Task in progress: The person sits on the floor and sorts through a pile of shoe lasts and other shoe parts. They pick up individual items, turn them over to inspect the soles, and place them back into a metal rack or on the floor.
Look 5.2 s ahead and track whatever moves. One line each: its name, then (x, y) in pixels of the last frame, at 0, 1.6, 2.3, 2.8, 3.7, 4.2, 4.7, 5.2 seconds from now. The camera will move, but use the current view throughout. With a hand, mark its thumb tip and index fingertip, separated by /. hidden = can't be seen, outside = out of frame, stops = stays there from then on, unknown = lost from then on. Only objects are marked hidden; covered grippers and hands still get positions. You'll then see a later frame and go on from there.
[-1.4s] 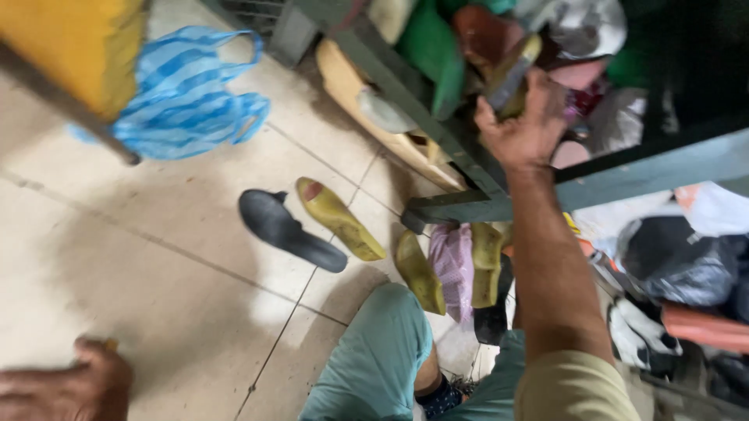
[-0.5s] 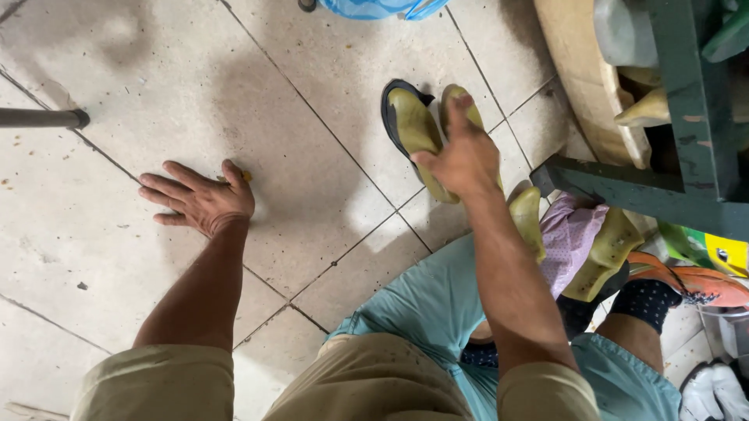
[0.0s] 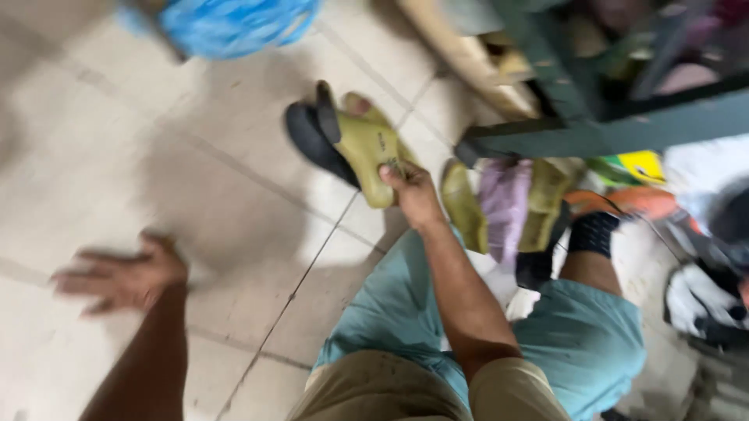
yellow shoe last with dark grey toe: (363, 143) (459, 138) stops
pale beige pointed shoe last: hidden hidden outside (547, 93) (458, 237) (460, 246) (454, 244) (464, 259)
blue shoe last with pink toe: hidden hidden hidden hidden (634, 123) (638, 125) (635, 121) (638, 285)
left hand: (139, 234)/(71, 258) (138, 233)/(71, 256) (142, 233)/(117, 258) (137, 218)/(116, 249) (470, 223)/(427, 181) (633, 121)/(678, 95) (641, 114)/(642, 101) (621, 305)/(625, 293)
right hand: (383, 171)/(384, 170) (550, 41)/(529, 35) (689, 20)/(709, 20) (563, 140)/(604, 86) (493, 276)/(502, 255) (510, 286)/(516, 264) (505, 285)/(506, 262) (625, 302)/(612, 268)

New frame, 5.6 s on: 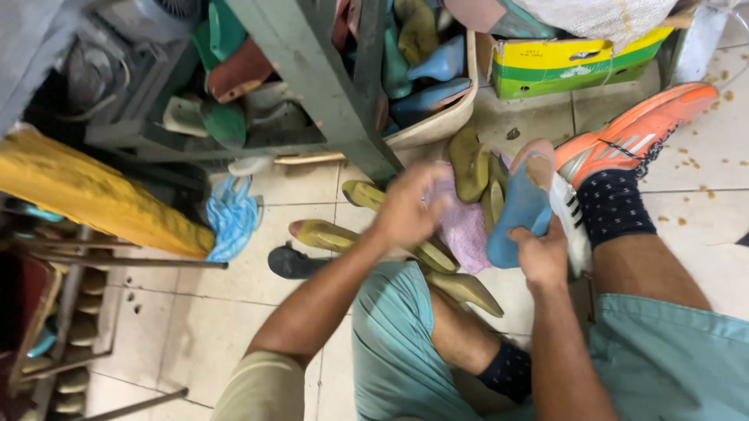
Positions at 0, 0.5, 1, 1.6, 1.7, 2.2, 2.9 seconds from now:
blue shoe last with pink toe: (523, 205) (520, 185) (536, 191) (540, 201) (540, 203) (543, 220) (532, 219)
olive-yellow shoe last: (415, 29) (414, 22) (417, 17) (416, 21) (413, 15) (462, 91) (508, 239)
left hand: (451, 201)/(449, 174) (396, 46)/(404, 40) (415, 31)/(388, 29) (420, 51)/(382, 50) (415, 51)/(390, 47) (438, 95)/(424, 92) (358, 318)/(346, 296)
right hand: (509, 230)/(533, 211) (506, 225)/(526, 197) (495, 208)/(510, 196) (497, 203)/(508, 201) (497, 205)/(507, 203) (495, 225)/(510, 220) (517, 261)/(512, 249)

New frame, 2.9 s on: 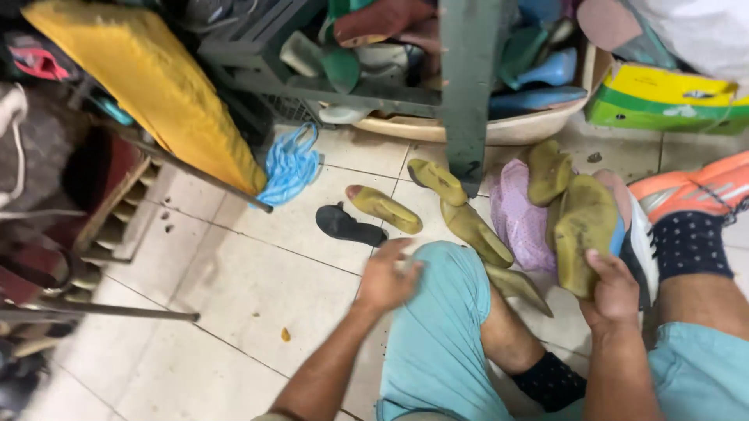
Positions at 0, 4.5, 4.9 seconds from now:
olive-yellow shoe last: (584, 232) (406, 255) (406, 255)
large stained yellow shoe last with brown toe: hidden (347, 26) (350, 76)
left hand: (421, 264)/(413, 242) (232, 293)/(209, 301) (244, 301)/(214, 318)
right hand: (589, 253)/(583, 243) (358, 36)/(354, 7) (375, 121)/(359, 84)

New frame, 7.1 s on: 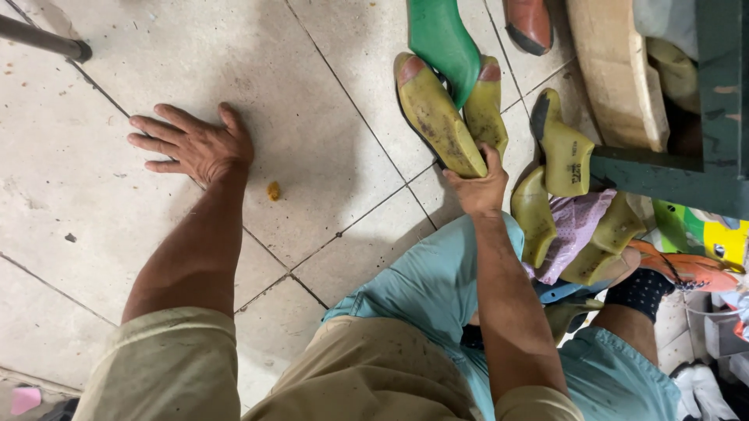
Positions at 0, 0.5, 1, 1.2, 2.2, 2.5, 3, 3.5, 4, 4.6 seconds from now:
black heeled shoe sole: (407, 120) (428, 150) (476, 182) (538, 262) (473, 355) (474, 354) (486, 358) (660, 368) outside outside
large stained yellow shoe last with brown toe: (439, 117) (444, 123) (525, 188) (601, 292) (520, 389) (520, 387) (539, 390) outside outside outside
left hand: (223, 106)/(155, 110) (224, 107)/(155, 112) (224, 108)/(152, 116) (233, 107)/(163, 109) (558, 350)/(559, 340) (547, 355)/(548, 334) (540, 338)/(547, 318) (715, 338)/(726, 308) outside outside
right hand: (445, 170)/(475, 145) (453, 147)/(452, 129) (577, 216)/(578, 181) (623, 337)/(655, 275) (513, 408)/(512, 380) (511, 405)/(513, 378) outside/(529, 398) outside outside outside

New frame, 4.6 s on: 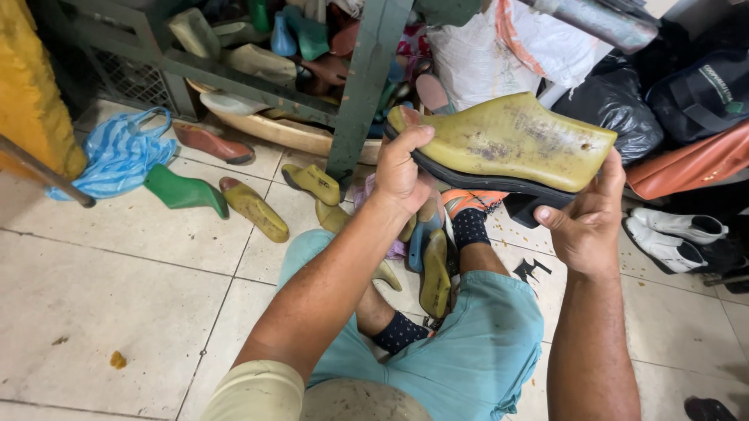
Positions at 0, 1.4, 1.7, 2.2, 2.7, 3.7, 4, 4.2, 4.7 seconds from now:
black heeled shoe sole: (491, 186) (180, 294) (185, 279) (179, 280) (176, 283) (183, 282) (198, 286) (170, 275) (147, 219)
large stained yellow shoe last with brown toe: (509, 141) (202, 271) (200, 264) (187, 263) (183, 265) (192, 266) (208, 270) (189, 263) (156, 236)
left hand: (430, 131)/(423, 123) (134, 267)/(123, 265) outside outside outside outside outside outside outside
right hand: (539, 215)/(603, 141) (232, 283)/(219, 263) (224, 276)/(219, 255) (198, 278)/(201, 245) (189, 282)/(203, 249) (191, 253)/(193, 251) (224, 278)/(221, 258) (205, 276)/(209, 249) (178, 256)/(182, 226)

